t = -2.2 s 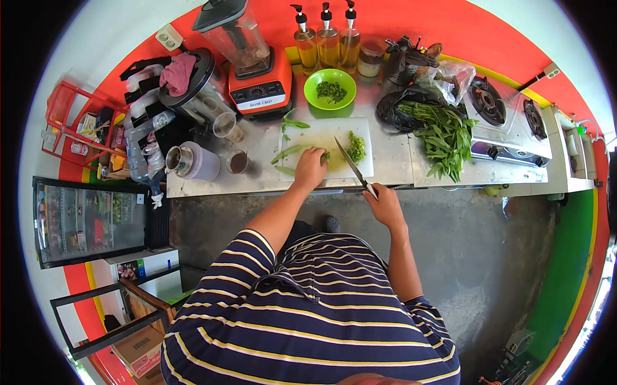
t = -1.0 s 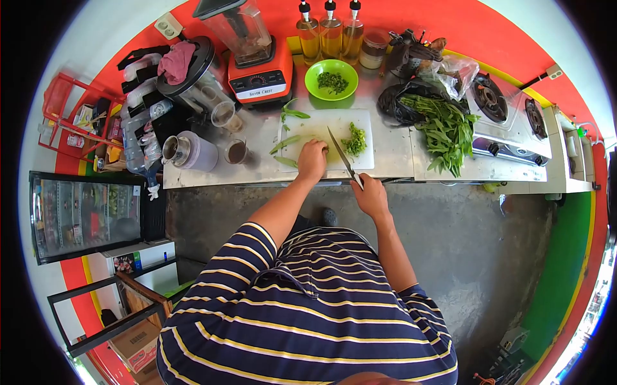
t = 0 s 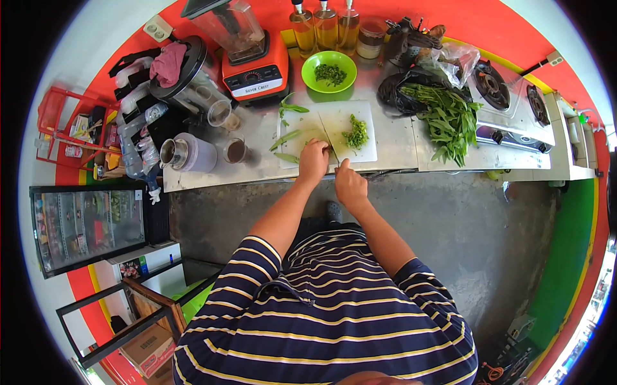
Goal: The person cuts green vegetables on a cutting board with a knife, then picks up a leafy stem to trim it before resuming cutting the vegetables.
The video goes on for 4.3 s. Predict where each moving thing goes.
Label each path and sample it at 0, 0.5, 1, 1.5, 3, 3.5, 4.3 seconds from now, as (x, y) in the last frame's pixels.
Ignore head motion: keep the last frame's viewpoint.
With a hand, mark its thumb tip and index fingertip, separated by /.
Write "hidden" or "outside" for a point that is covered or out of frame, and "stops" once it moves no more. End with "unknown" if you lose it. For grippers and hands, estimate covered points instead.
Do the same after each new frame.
kitchen knife: (332, 146) (331, 146) (328, 148) (325, 142) (322, 143) (327, 159) (327, 159)
leafy green stem: (287, 158) (287, 158) (287, 158) (287, 158) (287, 158) (296, 164) (286, 138)
left hand: (326, 147)/(327, 146) (326, 148)/(326, 147) (322, 149)/(324, 147) (321, 150)/(322, 148) (315, 155)/(316, 152) (296, 164)/(296, 159) (284, 142)/(282, 139)

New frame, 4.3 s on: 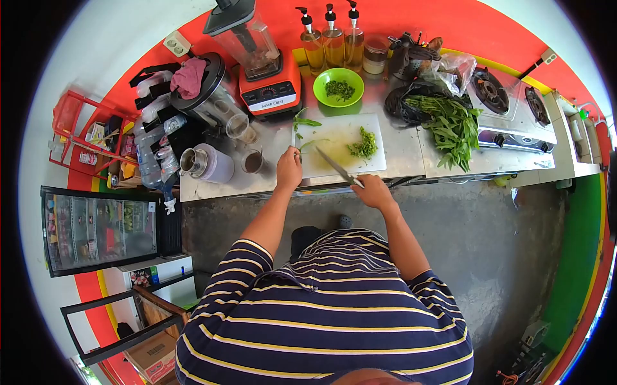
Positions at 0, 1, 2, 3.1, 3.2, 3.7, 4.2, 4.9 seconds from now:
kitchen knife: (339, 168) (352, 170) (345, 154) (341, 152) (340, 149) (338, 146) (337, 151) (336, 153)
left hand: (298, 154)/(297, 151) (312, 159)/(312, 156) (327, 164)/(333, 155) (327, 166)/(331, 161) (328, 166)/(331, 160) (329, 166)/(332, 160) stops
right hand: (352, 185)/(357, 182) (369, 184)/(374, 184) (346, 177)/(355, 178) (342, 173)/(351, 174) (341, 169)/(351, 168) (340, 167)/(350, 165) (339, 170)/(348, 171) (338, 175)/(348, 174)

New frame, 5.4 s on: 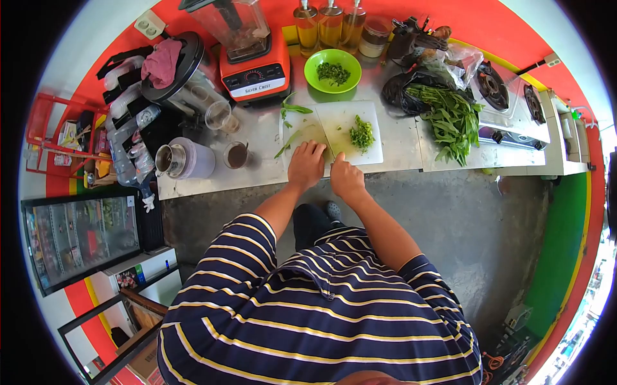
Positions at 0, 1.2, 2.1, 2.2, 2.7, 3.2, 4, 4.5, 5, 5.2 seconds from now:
kitchen knife: (327, 141) (326, 145) (325, 147) (324, 146) (325, 151) (348, 140) (329, 149) (326, 144) (325, 145) (328, 153)
right hand: (332, 164)/(341, 163) (331, 169)/(341, 164) (329, 170)/(340, 165) (331, 169)/(342, 164) (335, 180)/(341, 169) (347, 166)/(358, 165) (333, 172)/(343, 171) (329, 168)/(340, 164) (331, 170)/(342, 166) (333, 177)/(343, 173)

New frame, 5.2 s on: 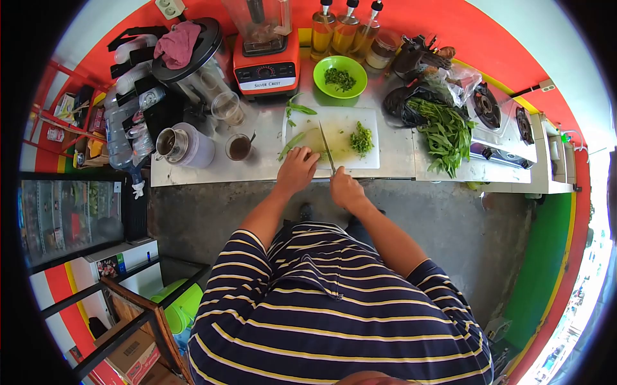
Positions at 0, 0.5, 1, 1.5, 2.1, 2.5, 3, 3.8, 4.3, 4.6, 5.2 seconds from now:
left hand: (314, 162)/(317, 154) (315, 163)/(319, 154) (313, 163)/(318, 156) (313, 162)/(318, 154) (313, 161)/(316, 154) (316, 159)/(317, 152) (325, 158)/(328, 151) stops

